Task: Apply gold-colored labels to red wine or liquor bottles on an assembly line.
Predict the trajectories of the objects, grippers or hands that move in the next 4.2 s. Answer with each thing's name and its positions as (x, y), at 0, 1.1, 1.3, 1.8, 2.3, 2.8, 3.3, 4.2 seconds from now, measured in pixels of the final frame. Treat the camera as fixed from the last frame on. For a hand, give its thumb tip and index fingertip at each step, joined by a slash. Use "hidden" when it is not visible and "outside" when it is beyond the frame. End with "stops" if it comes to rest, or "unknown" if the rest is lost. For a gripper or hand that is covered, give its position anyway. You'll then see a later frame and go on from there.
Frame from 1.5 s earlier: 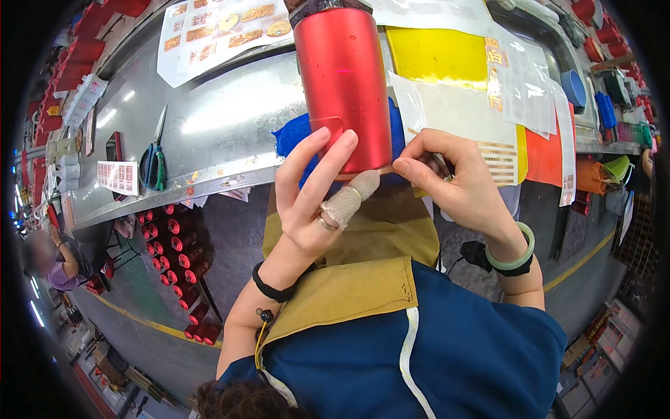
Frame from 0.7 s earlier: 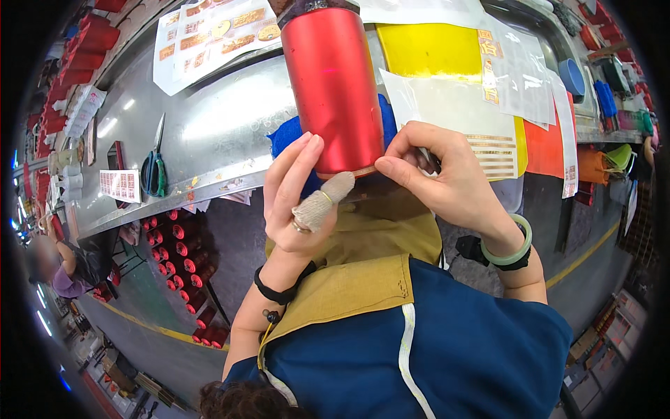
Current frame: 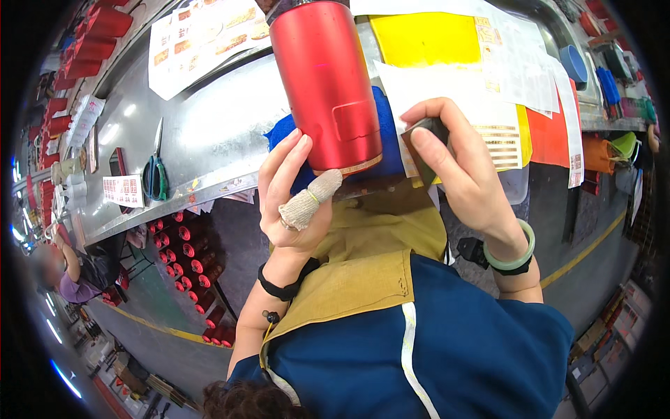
red liquor bottle: (327, 86) (325, 83) (325, 82) (324, 86) (323, 73) (325, 83) stops
dark scraper card: (425, 145) (417, 164) (415, 164) (429, 137) (393, 155) (382, 161) (364, 170) (374, 169)
thin gold strip: (356, 168) (368, 163) (369, 162) (347, 169) (339, 169) (332, 169) (343, 167) (341, 169)
left hand: (331, 161)/(331, 163) (337, 168)/(339, 149) (331, 168)/(327, 146) (364, 162)/(363, 145) (345, 152)/(339, 107) (339, 159)/(295, 111) (339, 150)/(298, 96) (345, 156)/(307, 100)
right hand: (413, 132)/(413, 124) (389, 159)/(398, 147) (389, 160)/(397, 148) (433, 134)/(433, 106) (396, 197)/(382, 182) (384, 211)/(371, 187) (384, 203)/(369, 181) (394, 188)/(381, 176)

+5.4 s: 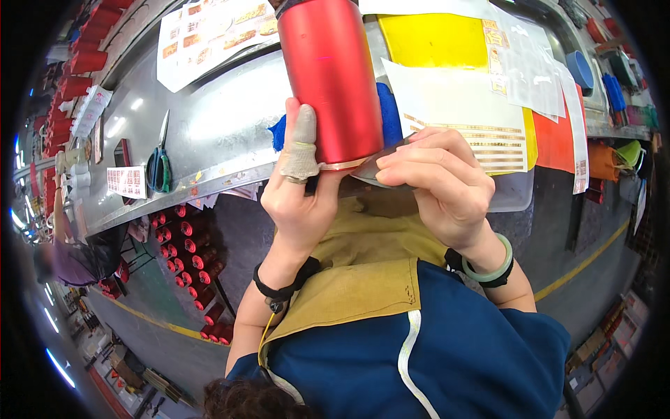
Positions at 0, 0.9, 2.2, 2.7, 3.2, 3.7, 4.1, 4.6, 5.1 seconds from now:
dark scraper card: (375, 166) (375, 165) (377, 181) (368, 194) (474, 70) outside hidden hidden hidden
thin gold strip: (343, 164) (339, 166) (349, 166) (351, 169) (357, 164) (354, 168) stops
left hand: (342, 158)/(315, 112) (338, 164)/(304, 111) (337, 158)/(305, 117) (339, 159)/(311, 124) (359, 159)/(319, 101) (358, 161)/(305, 89) (361, 167)/(306, 94) stops
right hand: (402, 179)/(386, 169) (403, 181)/(388, 169) (403, 186)/(388, 178) (398, 199)/(382, 192) (474, 86)/(467, 63) outside (343, 5)/(320, 14) (295, 20)/(295, 14) (296, 21)/(295, 6)

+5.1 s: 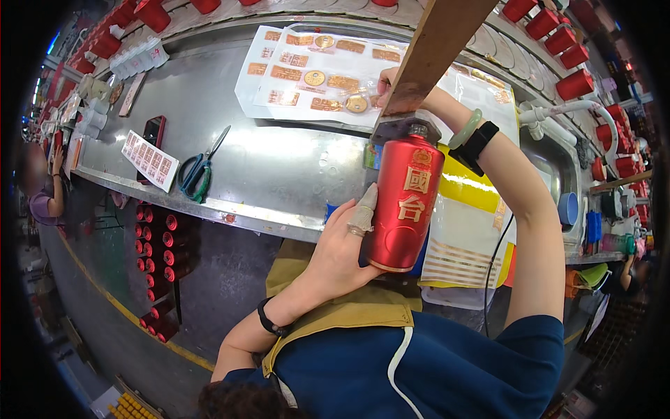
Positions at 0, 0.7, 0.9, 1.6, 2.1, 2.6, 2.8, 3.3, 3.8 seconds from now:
dark scraper card: hidden hidden hidden (548, 198) (479, 250) (457, 233) (457, 235) (454, 238) (451, 239)
gold medallion label: (357, 104) (377, 102) (387, 110) (473, 191) (430, 262) (405, 237) (402, 236) stops
left hand: (390, 259)/(377, 196) (388, 258)/(374, 190) (386, 259)/(373, 192) (460, 183)/(464, 149) (395, 251)/(392, 187) (371, 231)/(365, 189) (368, 227)/(366, 190) (365, 223)/(361, 193) (366, 222)/(357, 194)
right hand: (374, 110)/(376, 93) (396, 90)/(391, 82) (430, 79)/(429, 75) (495, 185)/(518, 147) (444, 259)/(444, 252) (424, 238)/(430, 230) (425, 240)/(429, 235) (422, 240)/(428, 238) (424, 237)/(420, 235)

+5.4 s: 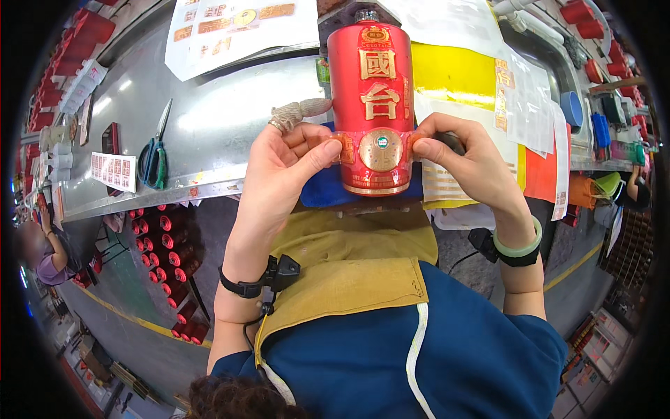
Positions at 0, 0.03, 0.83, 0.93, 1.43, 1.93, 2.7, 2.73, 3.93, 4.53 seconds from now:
dark scraper card: (449, 142) (449, 142) (451, 140) (450, 141) (451, 140) (449, 142) (465, 127) (471, 128) (447, 147) (414, 90)
gold medallion label: (380, 149) (380, 149) (380, 146) (380, 147) (381, 147) (380, 149) (383, 148) (382, 148) (360, 148) (384, 148)
left hand: (335, 144)/(325, 105) (335, 144)/(325, 105) (334, 143)/(322, 106) (333, 142)/(322, 106) (334, 143)/(323, 104) (333, 144)/(320, 111) (332, 143)/(317, 102) (330, 143)/(315, 103) (374, 178)/(338, 98) (390, 177)/(333, 93)
right hand: (414, 144)/(412, 147) (414, 144)/(412, 147) (412, 144)/(411, 146) (413, 144)/(411, 146) (414, 143)/(412, 147) (414, 145)/(416, 151) (428, 137)/(440, 104) (432, 135)/(445, 99) (408, 136)/(415, 100) (450, 116)/(410, 81)

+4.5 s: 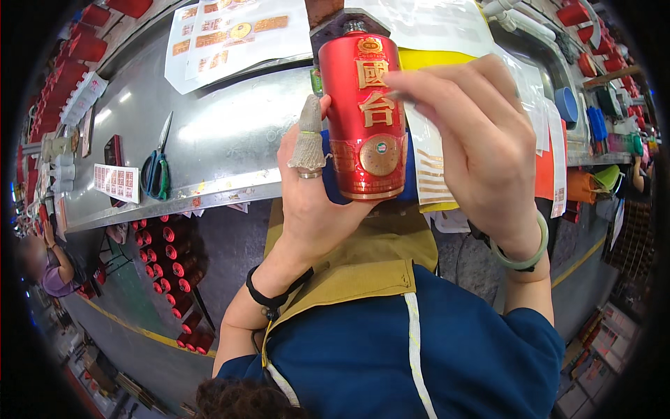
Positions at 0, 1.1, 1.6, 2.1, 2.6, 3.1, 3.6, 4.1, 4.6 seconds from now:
dark scraper card: (403, 96) (443, 150) (448, 161) (445, 157) (448, 148) (431, 148) (434, 149) (425, 151) (425, 146)
gold medallion label: (379, 154) (367, 155) (345, 158) (345, 155) (342, 155) (339, 152) (339, 148) (357, 157) (360, 158)
left hand: (387, 181)/(327, 102) (379, 192)/(324, 107) (362, 194)/(328, 115) (374, 156)/(336, 87) (370, 157)/(336, 88) (363, 151)/(336, 91) (357, 150)/(332, 94) stops
right hand: (439, 119)/(399, 88) (404, 147)/(407, 114) (405, 158)/(409, 123) (401, 154)/(407, 139) (407, 141)/(406, 126) (388, 150)/(402, 130) (387, 156)/(404, 131) (381, 157)/(402, 135) (429, 133)/(431, 107)

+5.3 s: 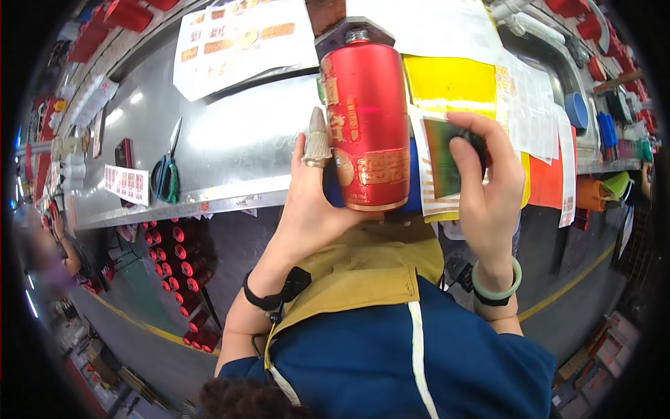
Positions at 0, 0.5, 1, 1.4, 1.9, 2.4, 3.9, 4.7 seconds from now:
dark scraper card: (448, 155) (444, 126) (423, 164) (411, 189) (410, 180) (466, 169) (438, 160) (432, 161)
thin gold strip: (377, 207) (394, 206) (379, 209) (371, 210) (370, 210) (377, 205) stops
gold medallion label: (347, 168) (357, 166) (368, 170) (366, 170) (363, 169) (361, 166) (378, 167) (376, 172)
left hand: (378, 215)/(325, 117) (385, 191)/(375, 145) (380, 192)/(353, 135) (383, 195)/(331, 124) (381, 187)/(333, 124) (377, 188)/(322, 118) (354, 177)/(331, 104) (361, 178)/(341, 121)
right hand: (450, 149)/(445, 131) (454, 126)/(438, 113) (434, 156)/(434, 136) (420, 207)/(415, 199) (428, 201)/(418, 193) (475, 168)/(481, 145) (402, 161)/(401, 126) (397, 165)/(396, 128)

